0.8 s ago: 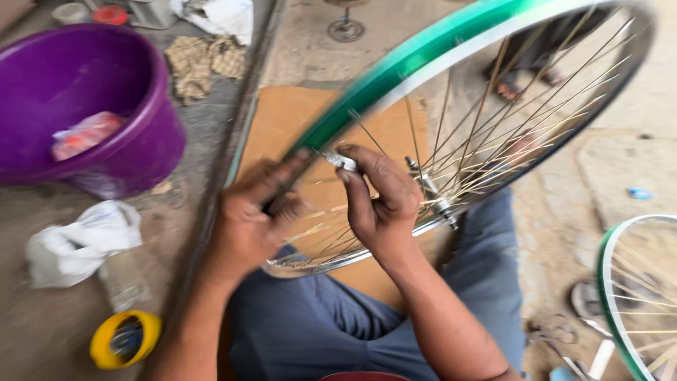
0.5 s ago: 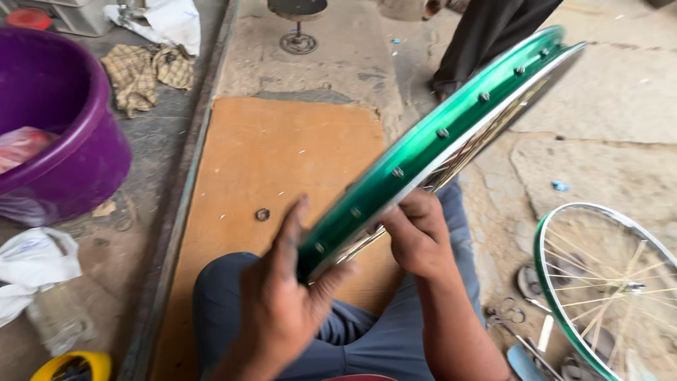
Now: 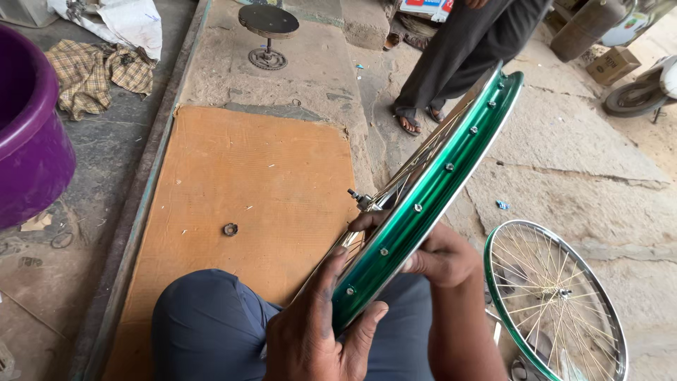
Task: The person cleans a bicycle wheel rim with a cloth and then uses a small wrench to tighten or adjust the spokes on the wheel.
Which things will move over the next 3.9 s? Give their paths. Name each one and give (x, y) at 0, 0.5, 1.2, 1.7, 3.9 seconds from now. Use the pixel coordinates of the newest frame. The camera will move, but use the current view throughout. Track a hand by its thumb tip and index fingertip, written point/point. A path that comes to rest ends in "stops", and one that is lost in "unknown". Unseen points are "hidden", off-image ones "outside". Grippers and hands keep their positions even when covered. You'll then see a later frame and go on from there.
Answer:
green-rimmed spoked bicycle wheel: (413, 196) (425, 186) (421, 197) (421, 192) (415, 170)
left hand: (381, 306)/(338, 249) (386, 289)/(346, 234) (405, 293)/(366, 227) (385, 311)/(356, 237) (360, 255)/(359, 224)
right hand: (404, 263)/(375, 241) (377, 227)/(392, 216) (394, 229)/(413, 200) (397, 256)/(407, 227) (357, 249)/(366, 207)

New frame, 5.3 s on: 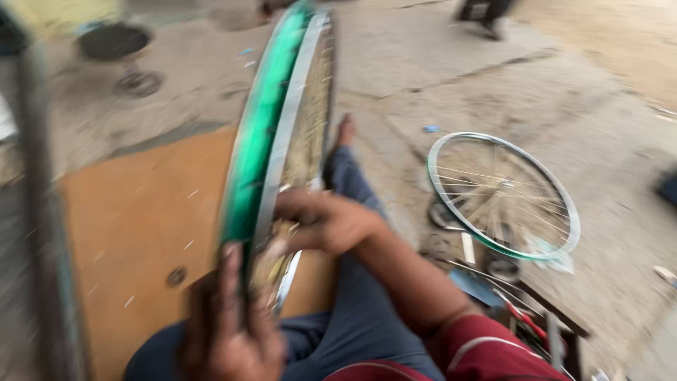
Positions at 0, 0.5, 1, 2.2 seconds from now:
green-rimmed spoked bicycle wheel: (280, 159) (288, 165) (295, 167) (304, 151)
left hand: (259, 286)/(231, 250) (289, 285)/(222, 256) (293, 281)/(224, 253) (266, 248)/(247, 209)
right hand: (271, 257)/(249, 229) (302, 210)/(272, 192) (278, 232)/(278, 209) (271, 195)/(260, 199)

